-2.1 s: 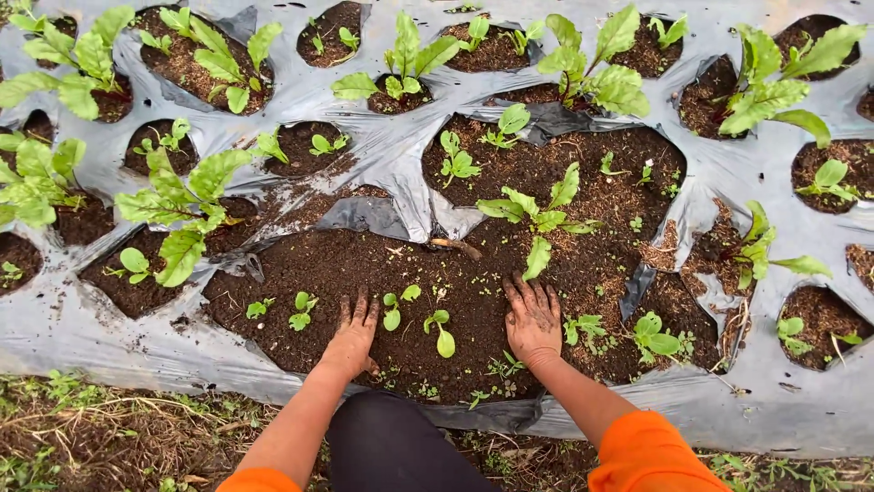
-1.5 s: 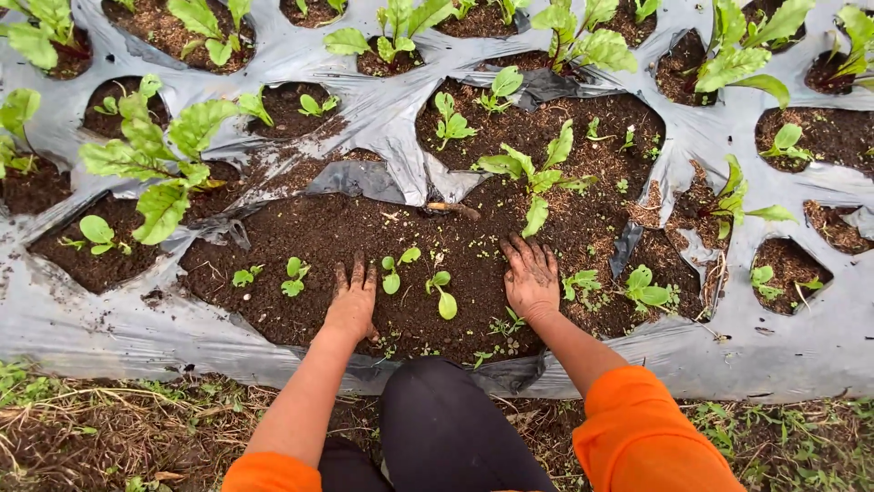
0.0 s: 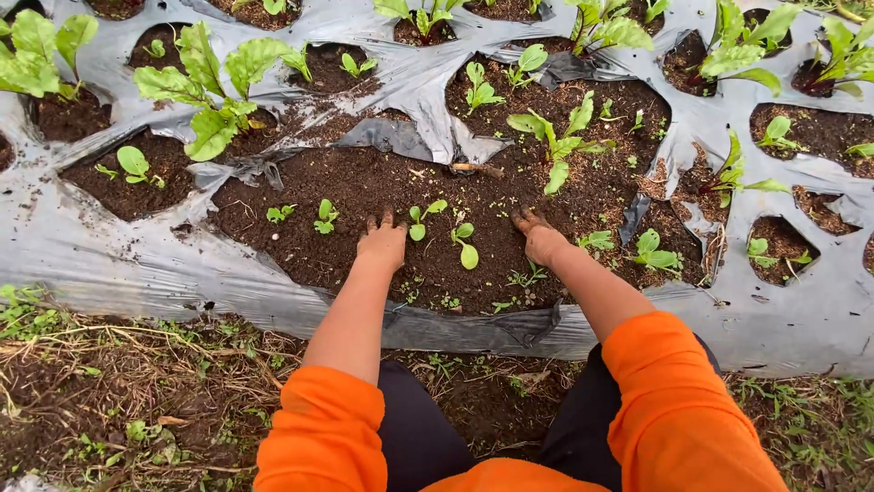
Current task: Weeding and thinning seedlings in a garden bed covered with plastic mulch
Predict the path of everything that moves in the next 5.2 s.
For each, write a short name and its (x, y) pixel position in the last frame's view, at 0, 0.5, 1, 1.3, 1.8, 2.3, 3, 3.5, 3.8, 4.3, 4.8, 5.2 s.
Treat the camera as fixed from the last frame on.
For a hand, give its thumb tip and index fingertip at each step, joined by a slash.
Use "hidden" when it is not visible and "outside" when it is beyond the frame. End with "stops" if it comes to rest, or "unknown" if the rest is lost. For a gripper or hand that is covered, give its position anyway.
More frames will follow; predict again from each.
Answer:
bunch of small green weeds: (526, 277) (523, 281) (539, 250) (542, 289) (531, 278) (528, 272) (525, 265) (505, 272) (491, 276) (465, 285) (487, 272) (485, 273)
small muddy wad of weeds: hidden hidden hidden hidden (500, 252) (491, 256) (478, 262) (399, 266) hidden hidden hidden hidden
left hand: (400, 262)/(399, 223) (435, 284)/(432, 275) (500, 293)/(502, 273) (512, 291)/(517, 276) (505, 254)/(501, 238) (477, 298)/(486, 292) (485, 274)/(480, 268) (391, 264)/(396, 270) (376, 290)/(380, 295) (404, 301)/(404, 284) (419, 290)/(422, 275) (380, 284)/(371, 270)
right hand: (529, 236)/(511, 215) (545, 285)/(529, 275) (539, 266)/(535, 256) (547, 291)/(538, 286) (529, 290)/(517, 280) (512, 313)/(506, 300) (523, 271)/(519, 267) (461, 307)/(459, 300) (455, 324)/(441, 315) (454, 295)/(455, 285) (475, 285)/(473, 274) (474, 285)/(470, 272)

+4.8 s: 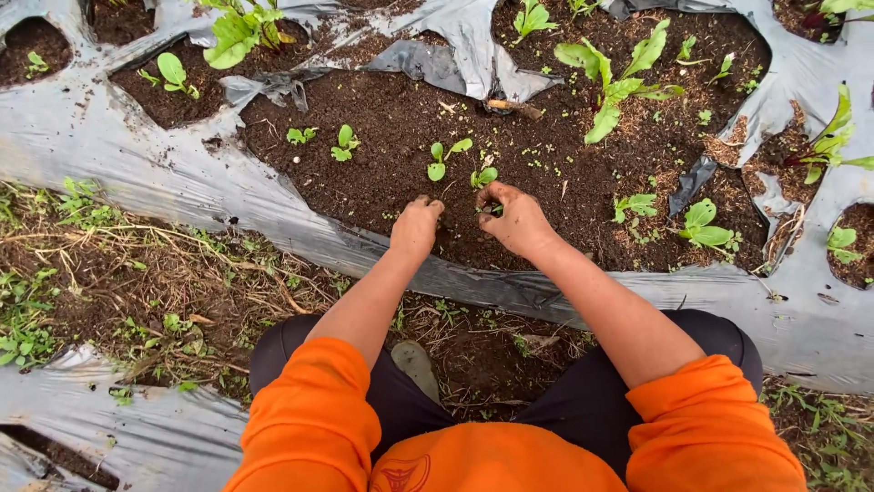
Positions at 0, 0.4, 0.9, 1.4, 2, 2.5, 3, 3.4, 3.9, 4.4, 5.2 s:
bunch of small green weeds: (492, 208) (487, 208) hidden hidden (467, 239) (506, 234) (533, 229) (541, 229) (575, 201) (611, 172) (727, 182)
small muddy wad of weeds: hidden hidden (377, 186) hidden hidden hidden hidden (508, 215) (548, 218) (555, 223) (545, 220)
left hand: (432, 227)/(438, 212) (392, 214)/(385, 199) (379, 189)/(382, 185) (390, 227)/(385, 210) (435, 230)/(446, 220) (472, 251)/(480, 244) (502, 244)/(505, 241) (511, 219)/(515, 214) (554, 224)/(552, 221) (556, 236)/(555, 216) (552, 236)/(548, 226)
right hand: (481, 222)/(482, 211) (478, 221)/(477, 208) (460, 242)/(455, 235) (446, 261)/(430, 249) (480, 248)/(467, 236) (505, 246)/(503, 233) (531, 241)/(532, 230) (547, 239)/(545, 228) (621, 233)/(628, 226) (600, 180)/(609, 169) (738, 194)/(727, 181)

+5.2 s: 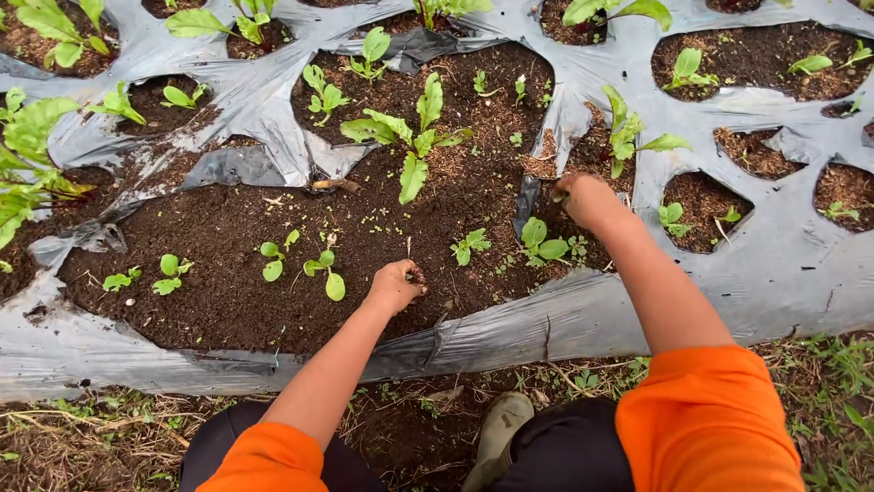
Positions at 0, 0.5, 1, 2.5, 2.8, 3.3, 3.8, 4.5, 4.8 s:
bunch of small green weeds: (557, 195) (585, 232) (558, 279) hidden (536, 217) (604, 250) (647, 239) (614, 280) (683, 351)
small muddy wad of weeds: (414, 277) (413, 277) (411, 280) (443, 227) (458, 225) (482, 222) (484, 290) (491, 287) (552, 304)
left hand: (424, 292)/(420, 281) (425, 290)/(419, 280) (423, 290)/(416, 275) (458, 236)/(455, 230) (490, 229)/(491, 212) (487, 237)/(491, 230) (494, 289)/(499, 281) (492, 288)/(502, 284) (544, 309)/(558, 307)
right hand: (569, 204)/(558, 193) (583, 243)/(585, 230) (559, 285)/(555, 272) (564, 249)/(562, 242) (542, 227)/(543, 222) (597, 258)/(596, 243) (637, 247)/(642, 235) (608, 290)/(608, 274) (679, 359)/(682, 338)

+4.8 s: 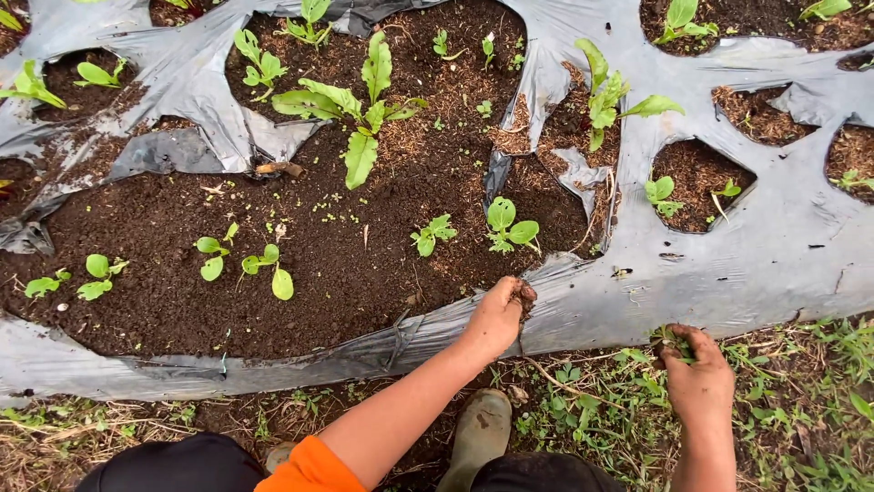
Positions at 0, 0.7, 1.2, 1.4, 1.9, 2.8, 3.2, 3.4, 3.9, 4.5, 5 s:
bunch of small green weeds: (672, 343) (656, 396) hidden hidden hidden hidden hidden hidden hidden hidden hidden
left hand: (515, 303)/(530, 300) (681, 430)/(663, 392) (558, 359)/(556, 346) (559, 366)/(567, 361) (468, 237)/(476, 221) (451, 195)/(457, 180) (456, 197)/(465, 186) (420, 216)/(435, 214) (388, 279)/(393, 254) (441, 309)/(449, 286) (436, 307)/(446, 287)
right hand: (667, 352)/(671, 329) (657, 405)/(660, 375) (618, 275)/(619, 267) (608, 266)/(609, 259) (578, 260)/(569, 224) (512, 197)/(499, 176) (509, 208)/(491, 184) (540, 215)/(520, 204) (529, 277)/(533, 260) (477, 314)/(476, 270) (457, 271)/(442, 241)

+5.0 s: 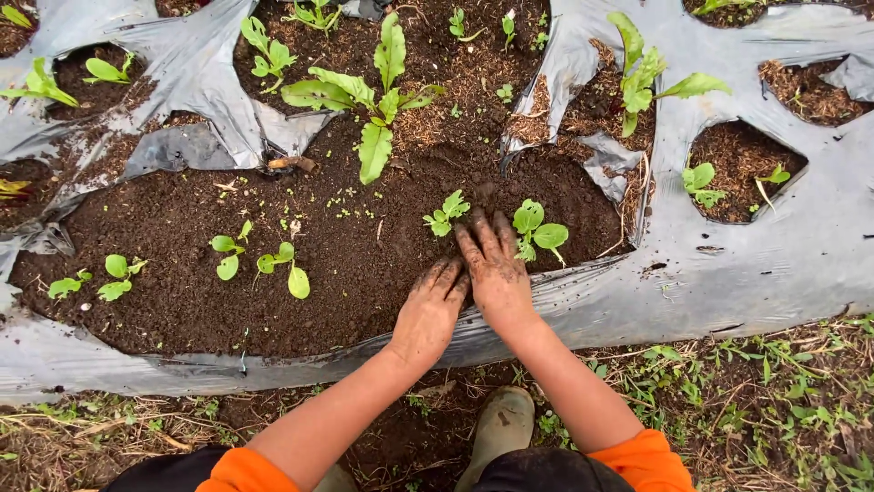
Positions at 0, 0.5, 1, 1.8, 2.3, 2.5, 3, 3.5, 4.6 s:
short wooden stick: (291, 163) (291, 163) (291, 163) (291, 163) (291, 163) (291, 163) (281, 157) (299, 145) (304, 144)
left hand: (458, 299)/(468, 278) (488, 229)/(507, 197) (508, 294)/(503, 252) (369, 305)/(381, 270) (368, 226)/(367, 198) (379, 217)/(375, 193) (339, 167)/(338, 156) (352, 155)/(351, 139) (350, 146)/(347, 127)
right hand: (480, 262)/(463, 230) (574, 219)/(549, 195) (570, 268)/(560, 240) (490, 300)/(461, 271) (427, 250)/(415, 216) (392, 224)/(393, 167) (379, 175)/(397, 140) (429, 145)/(420, 123) (433, 124)/(412, 107)

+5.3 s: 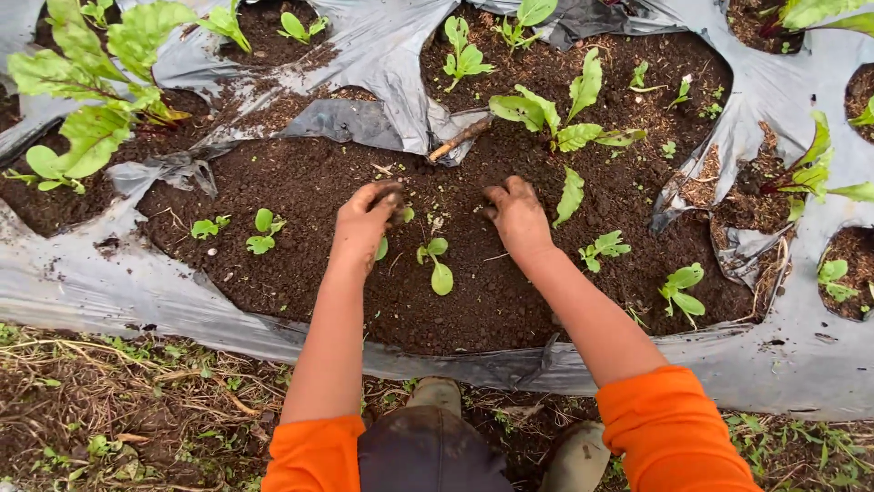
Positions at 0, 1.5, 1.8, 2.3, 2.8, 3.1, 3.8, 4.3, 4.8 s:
left hand: (396, 200)/(397, 186) (339, 242)/(346, 235) (341, 241)/(347, 237) (347, 246)/(349, 243) (381, 297)/(382, 287) (264, 376)/(260, 359) (380, 304)/(361, 272) (359, 254)/(354, 233) (359, 253)/(357, 229)
right hand: (490, 207)/(487, 194) (374, 178)/(370, 168) (396, 201)/(389, 184) (503, 227)/(498, 219) (405, 307)/(399, 298) (329, 377)/(287, 377) (488, 229)/(492, 205) (417, 220)/(396, 183) (436, 223)/(422, 198)

